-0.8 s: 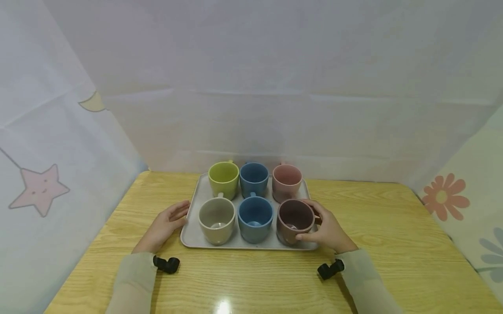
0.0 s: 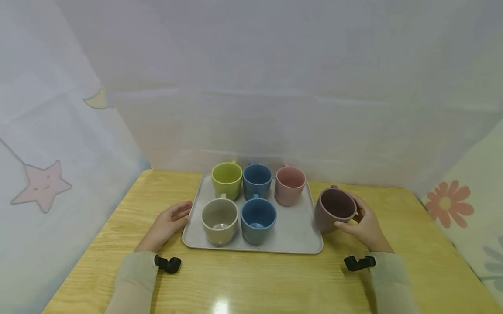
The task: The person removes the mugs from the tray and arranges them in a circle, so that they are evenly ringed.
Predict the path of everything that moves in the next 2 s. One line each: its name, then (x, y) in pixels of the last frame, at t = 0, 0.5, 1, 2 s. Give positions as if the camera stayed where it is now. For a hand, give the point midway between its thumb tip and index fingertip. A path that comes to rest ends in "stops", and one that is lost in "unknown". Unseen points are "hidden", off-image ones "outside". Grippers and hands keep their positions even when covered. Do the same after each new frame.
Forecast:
brown mug: (335, 210) (355, 198) (364, 191) (365, 189)
right hand: (333, 206) (353, 194) (363, 186) (368, 182)

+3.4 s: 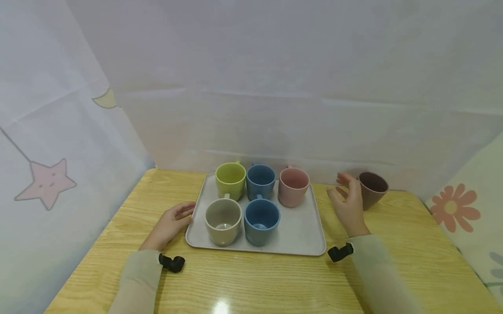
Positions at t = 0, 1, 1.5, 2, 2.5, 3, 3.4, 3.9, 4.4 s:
pink mug: (293, 187) (293, 186) (294, 187) (296, 191) (313, 193) (335, 195) (343, 200) (347, 202) (350, 204)
right hand: (328, 180) (290, 180) (290, 182) (292, 185) (311, 188) (335, 190) (344, 193) (347, 195) (349, 198)

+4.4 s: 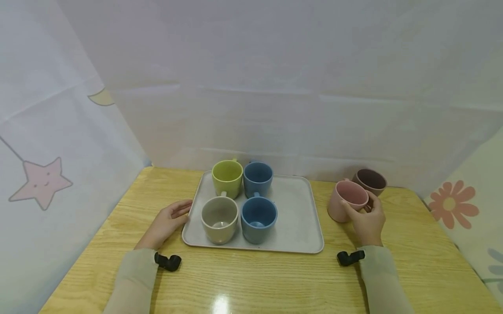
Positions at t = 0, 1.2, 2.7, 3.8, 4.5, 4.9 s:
blue mug: (259, 220) (259, 220) (259, 219) (260, 221) (279, 210) (299, 199)
right hand: (347, 195) (362, 191) (259, 217) (257, 218) (277, 206) (298, 195)

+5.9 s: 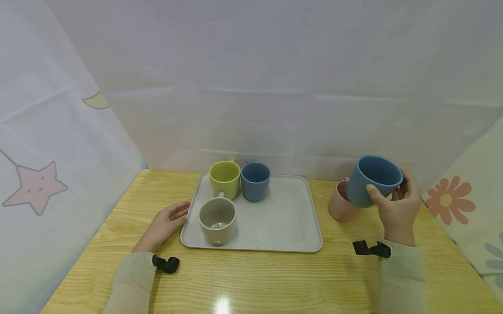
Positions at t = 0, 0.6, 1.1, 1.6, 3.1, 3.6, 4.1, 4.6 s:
blue mug: (374, 181) (407, 192) (404, 200) (396, 204) (392, 203) stops
right hand: (377, 176) (409, 184) (406, 193) (396, 197) (411, 191) (384, 176) (321, 185) (271, 203)

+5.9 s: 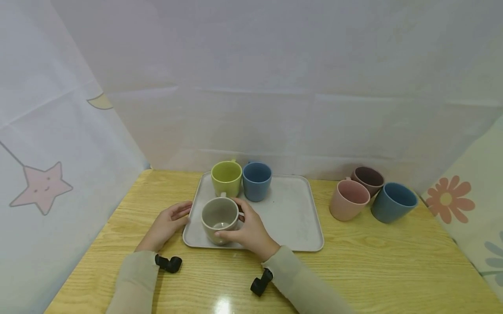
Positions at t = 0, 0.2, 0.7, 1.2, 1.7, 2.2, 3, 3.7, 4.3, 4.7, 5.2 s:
beige mug: (220, 221) (220, 221) (225, 222) (244, 223) (273, 224) (310, 230) (361, 242) (399, 242) (412, 237) (416, 232) (417, 230)
right hand: (215, 215) (215, 216) (219, 217) (238, 218) (267, 218) (307, 224) (360, 236) (402, 231) (419, 231) (421, 229) (425, 225)

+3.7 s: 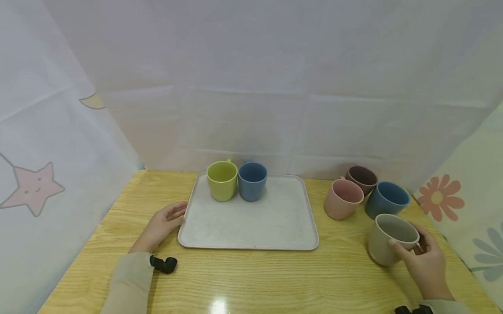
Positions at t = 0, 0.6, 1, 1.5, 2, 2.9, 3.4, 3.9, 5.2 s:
beige mug: (392, 240) (405, 235) (409, 230) stops
blue mug: (251, 181) (251, 181) (251, 181) (251, 181) (251, 181) (251, 181) (251, 181) (252, 181) (259, 191)
right hand: (395, 229) (411, 229) (413, 227) (417, 223) (387, 207) (280, 184) (259, 181) (249, 177) (254, 184)

